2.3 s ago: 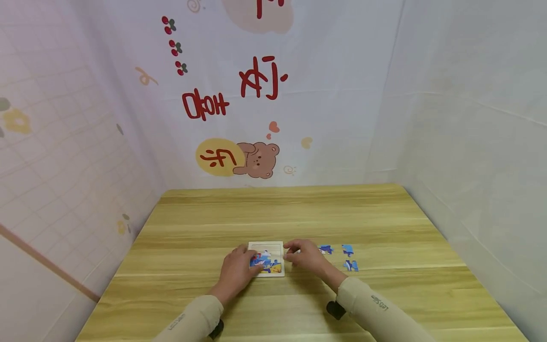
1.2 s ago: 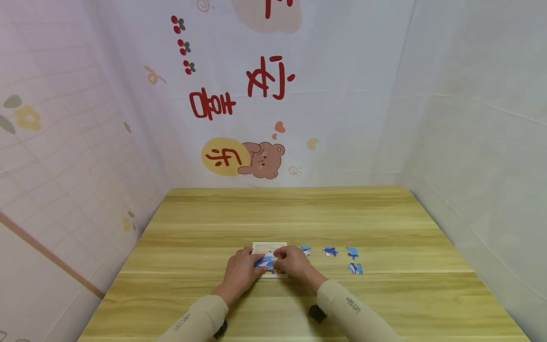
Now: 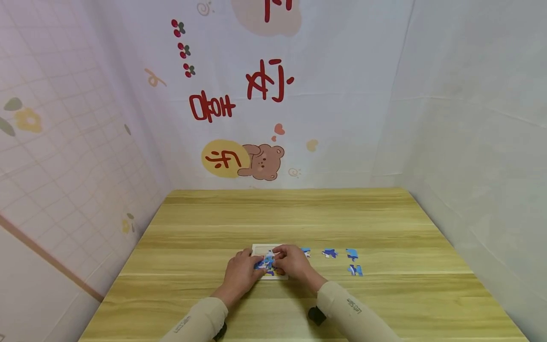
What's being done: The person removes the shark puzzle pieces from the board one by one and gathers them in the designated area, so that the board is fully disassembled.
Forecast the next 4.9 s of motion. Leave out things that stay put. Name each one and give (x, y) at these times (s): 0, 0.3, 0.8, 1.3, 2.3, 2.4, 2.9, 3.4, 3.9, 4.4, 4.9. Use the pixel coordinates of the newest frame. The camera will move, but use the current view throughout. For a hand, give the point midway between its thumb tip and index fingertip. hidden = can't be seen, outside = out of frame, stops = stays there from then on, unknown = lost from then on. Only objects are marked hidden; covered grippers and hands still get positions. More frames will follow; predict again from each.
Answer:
light blue and white puzzle piece: (269, 259) (272, 260) (284, 265) (306, 269) (335, 270) (335, 270) (334, 268) (333, 268) (333, 269) hidden hidden
right hand: (272, 261) (275, 262) (287, 266) (309, 271) (338, 273) (338, 272) (337, 271) (337, 271) (337, 268) (322, 261) (296, 261)

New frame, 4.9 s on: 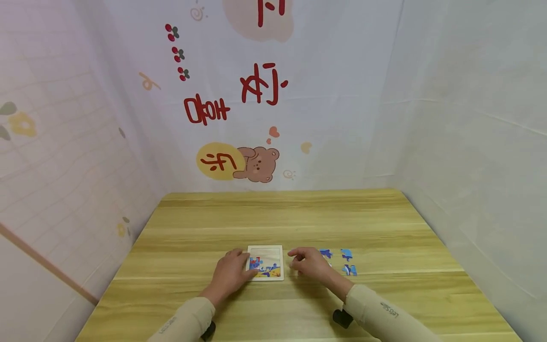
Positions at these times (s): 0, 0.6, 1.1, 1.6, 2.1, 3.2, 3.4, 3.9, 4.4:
blue puzzle piece with red patch: (256, 262) (256, 262) (256, 263) (256, 262) (255, 261) (261, 261) (269, 261) (292, 259) (303, 261)
right hand: (290, 263) (262, 261) (260, 264) (258, 266) (256, 264) (263, 263) (271, 262) (294, 262) (306, 265)

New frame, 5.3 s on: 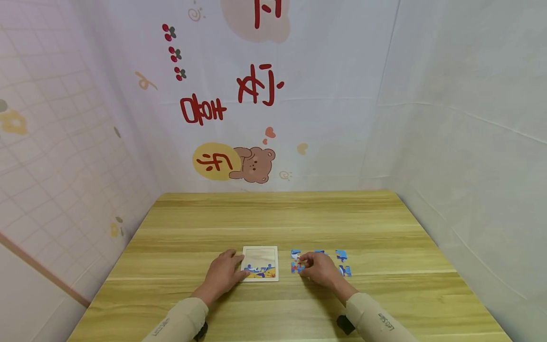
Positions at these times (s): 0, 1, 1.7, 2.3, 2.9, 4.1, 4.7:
yellow and blue corner puzzle piece with orange mark: (271, 273) (270, 272) (270, 273) (270, 272) (270, 273) (272, 270) (283, 274)
right hand: (300, 271) (272, 275) (268, 275) (269, 275) (269, 275) (271, 274) (282, 279)

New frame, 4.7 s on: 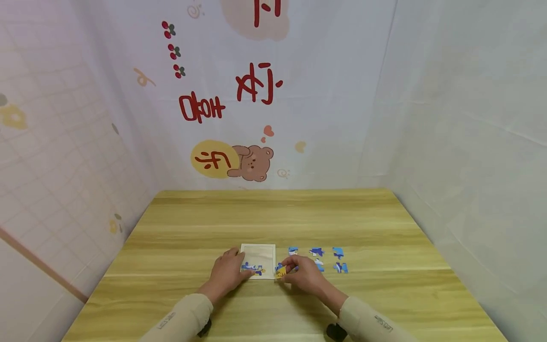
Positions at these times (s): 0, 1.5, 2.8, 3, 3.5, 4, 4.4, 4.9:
yellow and blue corner puzzle piece with orange mark: (281, 271) (336, 274) (345, 281) stops
right hand: (280, 276) (338, 278) (346, 287) (345, 286) (321, 272) (287, 265) (267, 268) (260, 270)

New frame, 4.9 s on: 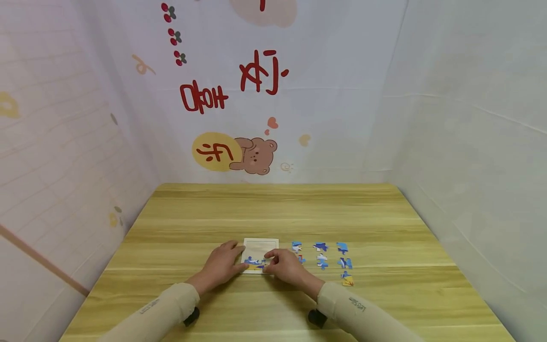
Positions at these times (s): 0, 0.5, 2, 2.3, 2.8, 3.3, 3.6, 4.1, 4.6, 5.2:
blue, white and yellow edge puzzle piece: (260, 266) (260, 266) (271, 263) (283, 265) (305, 264) (323, 270) (327, 273) (327, 274) (327, 276) hidden
right hand: (263, 267) (262, 270) (275, 266) (287, 267) (310, 268) (328, 273) (331, 276) (331, 278) (331, 278) (315, 266)

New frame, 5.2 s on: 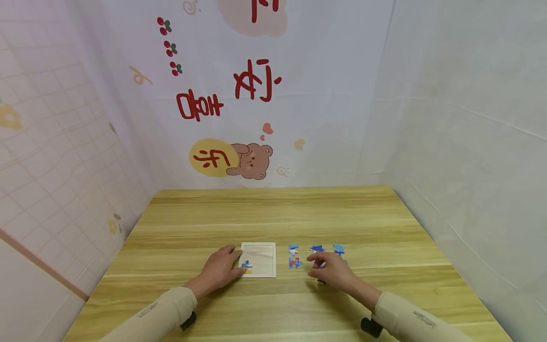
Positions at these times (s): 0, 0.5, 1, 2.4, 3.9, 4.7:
blue, white and yellow corner puzzle piece: (247, 267) (247, 267) (247, 267) (246, 266) (277, 267) (294, 277)
right hand: (309, 269) (281, 262) (256, 266) (248, 271) (279, 270) (297, 279)

